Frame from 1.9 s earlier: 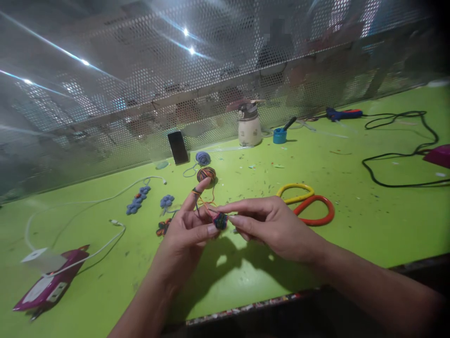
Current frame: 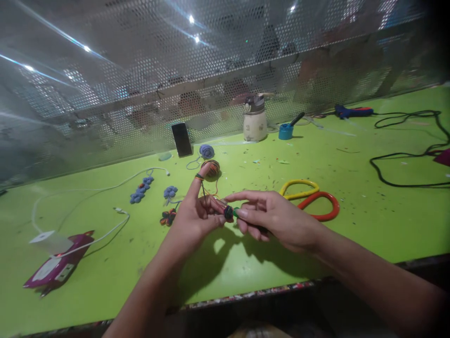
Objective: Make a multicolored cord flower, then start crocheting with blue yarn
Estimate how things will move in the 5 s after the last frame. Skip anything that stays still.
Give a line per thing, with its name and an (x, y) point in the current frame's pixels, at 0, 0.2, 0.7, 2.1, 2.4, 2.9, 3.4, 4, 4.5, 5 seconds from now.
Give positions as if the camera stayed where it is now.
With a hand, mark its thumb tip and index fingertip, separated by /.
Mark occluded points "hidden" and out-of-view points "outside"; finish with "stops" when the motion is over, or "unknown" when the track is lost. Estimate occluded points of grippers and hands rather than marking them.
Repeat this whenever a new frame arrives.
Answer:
left hand: (232, 219)/(207, 168) (228, 220)/(209, 169) (228, 224)/(209, 170) (225, 223)/(211, 170) (223, 223)/(211, 171) (224, 224)/(214, 172) (225, 221)/(215, 173) (225, 222)/(213, 172) (225, 221)/(213, 173) (231, 223)/(212, 170)
right hand: (235, 212)/(224, 200) (236, 212)/(222, 197) (245, 218)/(216, 203) (240, 216)/(227, 215) (237, 216)/(231, 213) (236, 214)/(235, 213) (236, 213)/(235, 213) (236, 213)/(231, 211) (237, 213)/(225, 207) (236, 216)/(230, 211)

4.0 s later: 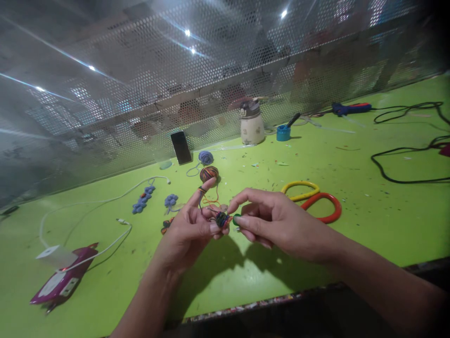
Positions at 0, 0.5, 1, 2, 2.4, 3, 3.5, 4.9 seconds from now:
green-handled crochet hook: (238, 220) (238, 219) (239, 222) (241, 209) (246, 207) (249, 210) (248, 213) (232, 214)
small multicolored crochet piece: (222, 220) (224, 220) (228, 225) (225, 212) (222, 213) (210, 215) (209, 214) (221, 215)
left hand: (223, 230)/(211, 179) (223, 230)/(211, 180) (229, 231)/(210, 178) (222, 217)/(193, 173) (221, 220)/(194, 173) (209, 229)/(202, 175) (205, 228)/(203, 177) (221, 223)/(199, 173)
right hand: (234, 221)/(229, 219) (235, 221)/(223, 215) (235, 224)/(229, 218) (243, 212)/(229, 200) (250, 211)/(234, 201) (252, 213)/(235, 209) (254, 217)/(237, 216) (233, 214)/(229, 212)

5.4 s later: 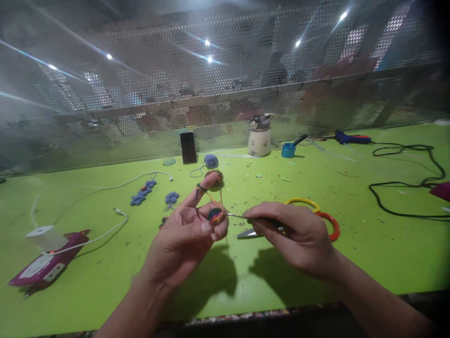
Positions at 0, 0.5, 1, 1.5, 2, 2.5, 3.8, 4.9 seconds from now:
green-handled crochet hook: (253, 219) (249, 220) (245, 215) (253, 220) (247, 215) (248, 209) (251, 195) (246, 202)
small multicolored crochet piece: (216, 216) (226, 219) (232, 220) (214, 215) (231, 223) (230, 221) (227, 214) (233, 209)
left hand: (217, 229)/(216, 177) (228, 224)/(231, 195) (228, 226)/(242, 198) (214, 225)/(208, 190) (235, 229)/(223, 179) (232, 226)/(231, 191) (228, 223)/(230, 197) (230, 216)/(225, 192)
right hand: (256, 223)/(245, 219) (250, 222)/(244, 220) (243, 213)/(238, 214) (253, 226)/(243, 220) (249, 214)/(241, 209) (246, 213)/(234, 204) (241, 201)/(243, 204) (233, 206)/(239, 211)

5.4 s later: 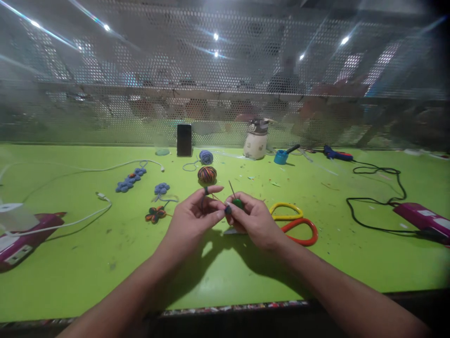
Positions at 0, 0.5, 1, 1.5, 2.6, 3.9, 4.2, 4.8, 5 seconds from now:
small multicolored crochet piece: (228, 210) (225, 217) (224, 218) (225, 223) (229, 207) (223, 215) stops
left hand: (227, 212)/(221, 189) (226, 217)/(222, 193) (225, 217)/(225, 201) (224, 224)/(228, 203) (219, 212)/(220, 190) (217, 201)/(220, 193) (224, 214)/(222, 194) (228, 209)/(227, 198) (227, 210)/(227, 199)
right hand: (225, 203)/(226, 207) (228, 209)/(230, 214) (231, 216)/(228, 217) (231, 216)/(228, 222) (225, 209)/(231, 213) (220, 216)/(226, 218) (222, 213)/(226, 217) stops

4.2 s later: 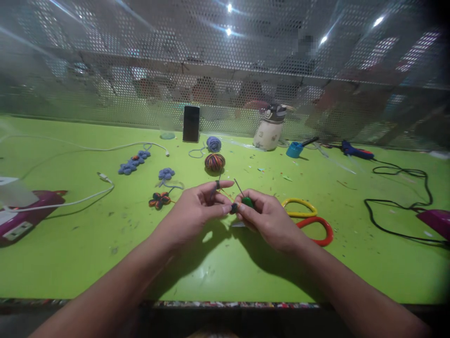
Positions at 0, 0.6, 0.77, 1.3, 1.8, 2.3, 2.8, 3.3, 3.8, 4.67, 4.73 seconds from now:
green-handled crochet hook: (246, 200) (246, 201) (245, 202) (246, 204) (244, 206) (250, 198) (253, 201) (255, 204) (256, 195) (280, 174) (275, 177)
small multicolored crochet piece: (233, 207) (237, 209) (236, 209) (232, 209) (229, 212) (229, 203) (232, 207) (233, 206) (236, 197) (263, 173) (256, 177)
left hand: (237, 207)/(234, 184) (243, 201)/(239, 189) (241, 202)/(240, 190) (237, 209)/(238, 192) (235, 206)/(237, 193) (231, 198)/(231, 186) (232, 200)/(233, 188) (233, 205)/(236, 192) (229, 201)/(236, 197) unknown
right hand: (233, 204)/(236, 209) (234, 205)/(237, 212) (234, 204)/(237, 212) (238, 207)/(236, 211) (233, 208)/(233, 213) (238, 206)/(236, 203) (238, 206)/(240, 213) (244, 213)/(234, 201) (242, 199)/(243, 203) (264, 171)/(269, 180) (258, 175)/(264, 183)

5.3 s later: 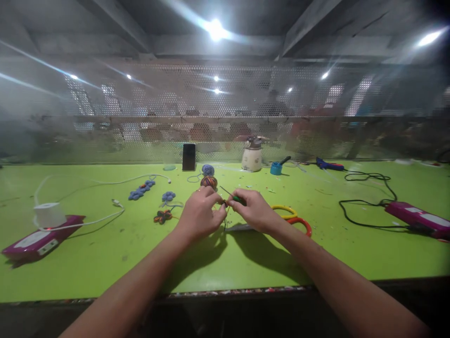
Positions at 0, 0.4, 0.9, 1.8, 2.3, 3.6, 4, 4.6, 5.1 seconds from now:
green-handled crochet hook: (238, 198) (235, 201) (234, 200) (236, 198) (234, 200) (231, 205) (235, 209) (237, 196) (241, 195)
left hand: (224, 205)/(224, 206) (222, 204)/(221, 210) (226, 207)/(225, 213) (222, 202)/(220, 210) (222, 209)/(223, 211) (223, 207)/(225, 206) (221, 202)/(224, 201) (223, 199)/(215, 198) (222, 205)/(224, 203)

